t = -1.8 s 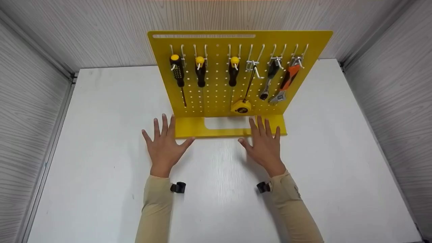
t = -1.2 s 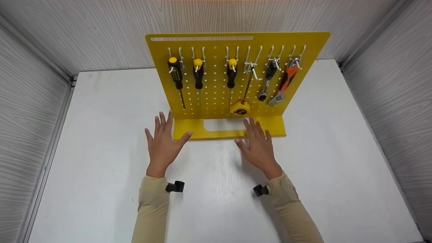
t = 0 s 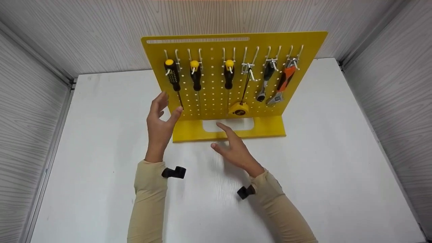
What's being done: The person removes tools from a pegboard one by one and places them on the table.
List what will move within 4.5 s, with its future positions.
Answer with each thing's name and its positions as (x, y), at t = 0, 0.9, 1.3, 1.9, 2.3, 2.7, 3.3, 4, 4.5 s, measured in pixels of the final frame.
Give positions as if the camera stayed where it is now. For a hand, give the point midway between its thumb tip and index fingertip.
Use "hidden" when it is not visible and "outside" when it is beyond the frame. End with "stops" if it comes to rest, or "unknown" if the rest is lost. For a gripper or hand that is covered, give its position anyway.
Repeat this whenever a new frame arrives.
left hand: (171, 97) (171, 82) (173, 79) (175, 80) (176, 81) (176, 81) (177, 84) (175, 84) (173, 85)
right hand: (212, 130) (200, 126) (197, 123) (196, 114) (194, 113) (192, 114) (189, 118) stops

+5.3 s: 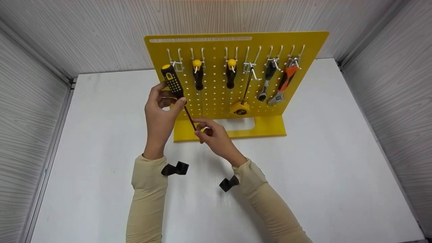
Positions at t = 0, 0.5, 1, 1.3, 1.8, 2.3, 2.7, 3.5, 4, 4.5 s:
screwdriver with yellow-dotted black handle: (178, 94) (178, 95) (180, 100) (183, 107) (188, 118) (190, 125) (193, 135) (194, 143) (192, 147) (191, 149)
left hand: (175, 87) (173, 87) (171, 94) (169, 101) (171, 111) (167, 120) (171, 132) (172, 142) (171, 146) (171, 148)
right hand: (190, 124) (196, 125) (206, 124) (213, 124) (222, 124) (224, 127) (227, 131) (225, 137) (222, 142) (221, 145)

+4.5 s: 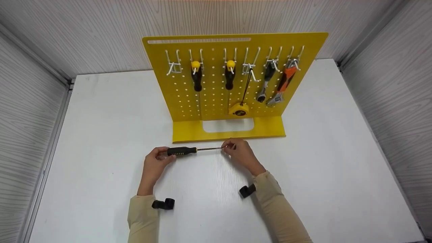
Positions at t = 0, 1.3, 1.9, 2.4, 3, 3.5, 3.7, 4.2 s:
left hand: (170, 150) (170, 151) (169, 151) (166, 147) (163, 140) (167, 128) (171, 120) (184, 103)
right hand: (220, 146) (219, 147) (220, 147) (222, 146) (222, 143) (218, 133) (217, 129) (210, 123)

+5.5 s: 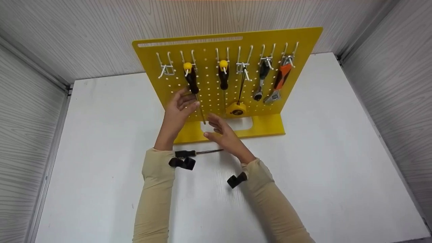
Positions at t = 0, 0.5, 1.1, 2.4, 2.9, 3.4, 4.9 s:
long black screwdriver with yellow cap: (195, 90) (197, 93) (198, 96) (198, 98) (197, 100) (195, 101) (185, 119)
left hand: (193, 92) (196, 94) (196, 97) (193, 90) (192, 93) (192, 94) (164, 109)
right hand: (204, 120) (206, 126) (209, 137) (212, 143) (211, 144) (210, 145) (223, 141)

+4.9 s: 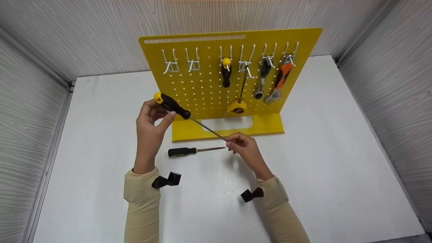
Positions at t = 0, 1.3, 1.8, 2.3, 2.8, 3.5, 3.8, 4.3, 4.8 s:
long black screwdriver with yellow cap: (187, 115) (183, 136) (184, 145) (186, 154) (187, 159) (189, 161) stops
left hand: (168, 104) (152, 133) (154, 145) (158, 155) (160, 160) (162, 162) stops
right hand: (224, 138) (229, 135) (228, 140) (227, 146) (227, 150) (227, 152) stops

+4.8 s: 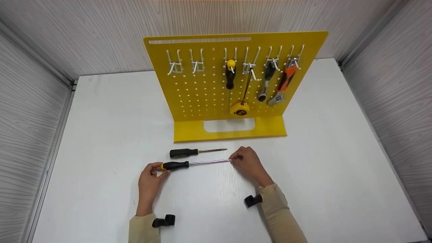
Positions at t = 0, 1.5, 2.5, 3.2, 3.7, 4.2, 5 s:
left hand: (164, 164) (162, 162) (164, 145) (173, 131) (191, 122) (201, 105) (219, 87)
right hand: (228, 157) (228, 157) (237, 144) (241, 136) (241, 129) (237, 121) (232, 107)

